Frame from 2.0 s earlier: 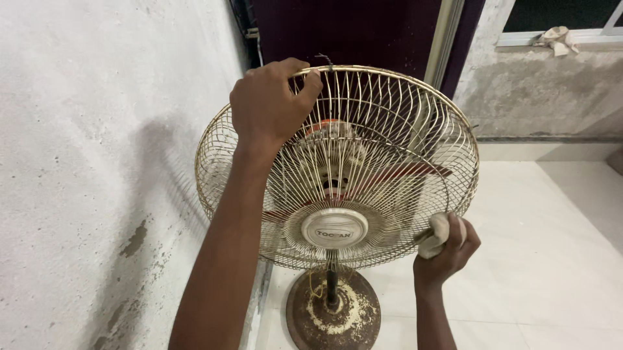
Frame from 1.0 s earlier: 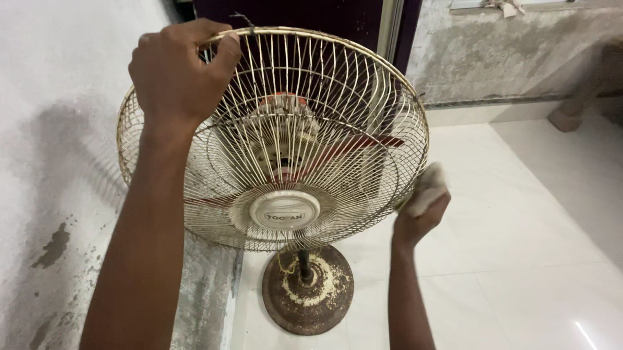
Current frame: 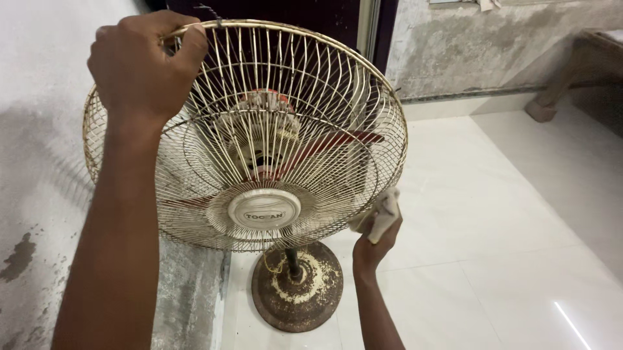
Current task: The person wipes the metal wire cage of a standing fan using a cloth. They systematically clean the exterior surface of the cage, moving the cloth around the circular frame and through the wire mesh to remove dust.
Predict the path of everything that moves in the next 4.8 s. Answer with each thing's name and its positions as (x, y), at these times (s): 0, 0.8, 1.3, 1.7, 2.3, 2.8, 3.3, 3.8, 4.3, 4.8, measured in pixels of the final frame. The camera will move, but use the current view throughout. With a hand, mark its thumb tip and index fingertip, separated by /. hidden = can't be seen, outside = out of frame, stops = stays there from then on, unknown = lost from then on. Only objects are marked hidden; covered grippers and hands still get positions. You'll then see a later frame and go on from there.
beige cleaning cloth: (381, 214) (375, 224) (366, 225) (350, 240) (324, 254) (309, 253) (293, 261) (282, 255) (260, 260) (266, 257)
left hand: (194, 33)/(188, 22) (197, 28)/(189, 21) (196, 32)/(190, 25) (205, 38)/(184, 51) (210, 39)/(193, 66) (222, 30)/(195, 60) (210, 30)/(195, 35) (212, 30)/(197, 27) stops
right hand: (379, 212)/(389, 202) (369, 221)/(372, 215) (358, 222)/(364, 216) (346, 237)/(345, 232) (327, 242)/(322, 240) (313, 242)/(303, 241) (293, 247)/(284, 246) (287, 252)/(280, 246) (263, 250)/(251, 250) (265, 243)/(257, 245)

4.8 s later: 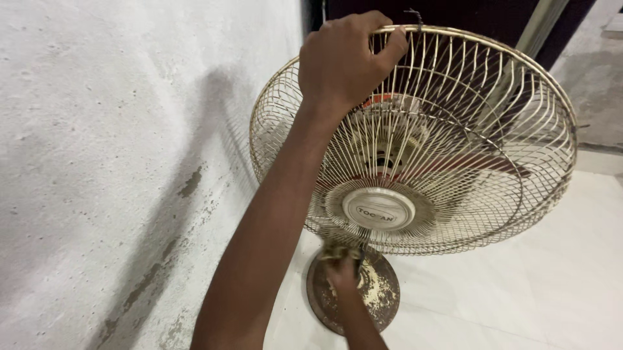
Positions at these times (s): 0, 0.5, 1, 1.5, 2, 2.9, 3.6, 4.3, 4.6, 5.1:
beige cleaning cloth: (340, 251) (359, 255) (257, 198) (339, 219) (359, 96) (310, 81) (271, 107) (299, 138) (306, 148) (291, 143)
left hand: (400, 35)/(386, 24) (396, 36)/(380, 24) (396, 36)/(379, 23) (398, 23)/(381, 19) (278, 57)/(281, 81) (266, 76)/(282, 91) (268, 79)/(282, 90) (276, 50)/(280, 52) (344, 50)/(330, 29) (339, 55)/(327, 34)
right hand: (343, 238)/(335, 237) (361, 244)/(355, 241) (281, 229)/(277, 227) (326, 236)/(326, 224) (325, 114)/(320, 84) (293, 101)/(280, 76) (260, 125)/(245, 99) (281, 147)/(258, 128) (282, 167)/(267, 152) (257, 155)/(256, 141)

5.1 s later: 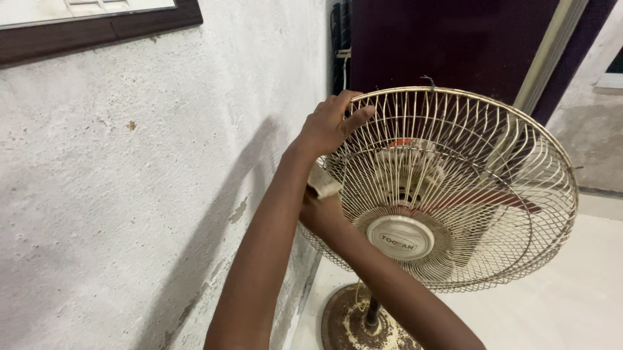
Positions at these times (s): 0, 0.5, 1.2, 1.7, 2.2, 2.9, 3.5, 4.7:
beige cleaning cloth: (322, 182) (310, 176) (308, 207) (324, 229) (319, 240) (332, 256) (338, 262) (365, 192)
left hand: (368, 115)/(354, 97) (367, 116)/(353, 96) (363, 117)/(350, 100) (373, 117)/(354, 113) (370, 117)/(352, 111) (367, 117)/(352, 106) stops
right hand: (294, 191)/(293, 180) (281, 191)/(280, 175) (281, 211)/(281, 201) (298, 234)/(300, 232) (300, 249)/(299, 241) (330, 278)/(307, 267) (326, 277)/(316, 270) (368, 201)/(347, 180)

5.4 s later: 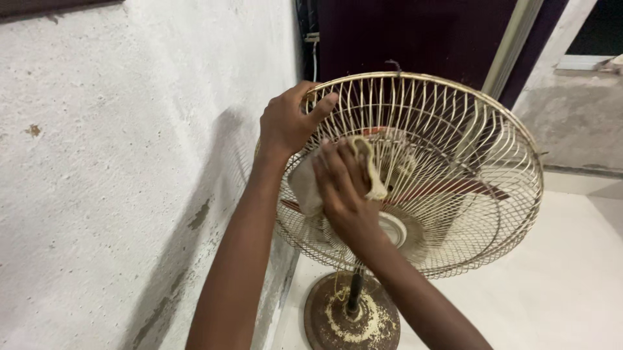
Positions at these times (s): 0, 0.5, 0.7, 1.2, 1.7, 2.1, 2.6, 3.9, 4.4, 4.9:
beige cleaning cloth: (333, 175) (381, 166) (361, 207) (418, 195) (420, 199) (416, 207) (429, 203) (423, 218) (426, 229) (437, 223)
left hand: (334, 102)/(320, 94) (332, 103)/(316, 93) (332, 101)/(316, 89) (332, 102)/(315, 89) (333, 105)/(317, 90) (332, 102)/(314, 90) (335, 103)/(318, 94) (329, 103)/(314, 95) (332, 102)/(314, 96) (350, 109)/(315, 100)
right hand: (326, 178)/(316, 161) (374, 179)/(378, 152) (365, 213)/(357, 191) (392, 202)/(393, 179) (390, 193)/(398, 178) (395, 200)/(411, 185) (410, 196)/(425, 186) (409, 217)/(420, 207) (412, 227)/(424, 216) (426, 226)/(432, 216)

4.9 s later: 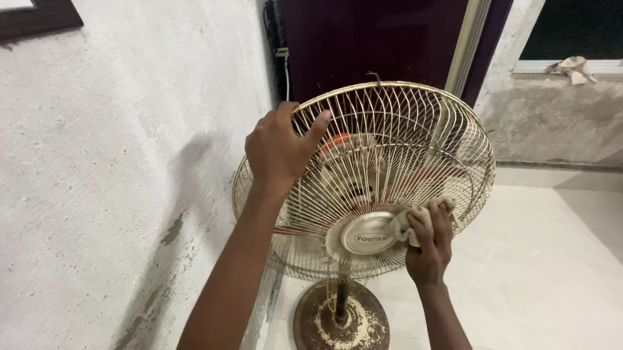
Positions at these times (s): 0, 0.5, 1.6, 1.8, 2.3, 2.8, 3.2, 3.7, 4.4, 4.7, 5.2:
beige cleaning cloth: (419, 221) (449, 213) (458, 227) (427, 235) (423, 236) (446, 238) (432, 247) (390, 268) (351, 275) (301, 264) (341, 226)
left hand: (324, 117)/(293, 111) (338, 134)/(298, 108) (344, 146)/(303, 110) (345, 147)/(303, 115) (349, 145)/(302, 110) (354, 163)/(304, 108) stops
right hand: (409, 225)/(413, 215) (447, 214)/(464, 200) (452, 227)/(471, 218) (428, 237)/(450, 227) (420, 241)/(441, 230) (443, 238)/(454, 228) (425, 252)/(438, 242) (384, 273)/(401, 260) (346, 283)/(353, 270) (288, 282)/(290, 275) (327, 235)/(334, 224)

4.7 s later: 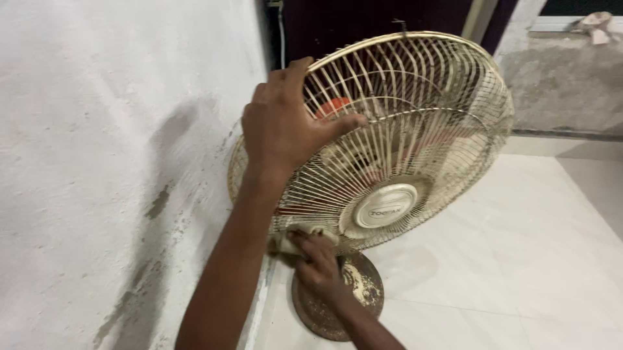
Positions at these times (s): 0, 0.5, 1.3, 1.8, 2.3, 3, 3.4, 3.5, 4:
beige cleaning cloth: (302, 241) (345, 201) (353, 206) (355, 193) (362, 185) (369, 160) (439, 115) (421, 131) (316, 204)
left hand: (363, 128)/(303, 67) (363, 128)/(303, 69) (362, 128)/(301, 68) (359, 126)/(300, 70) (347, 111)/(301, 73) stops
right hand: (288, 259)/(290, 253) (330, 211)/(338, 200) (348, 199)/(362, 191) (343, 204)/(344, 192) (340, 192)/(347, 179) (356, 164)/(365, 153) (431, 123)/(441, 108) (418, 141)/(430, 125) (296, 226)/(296, 212)

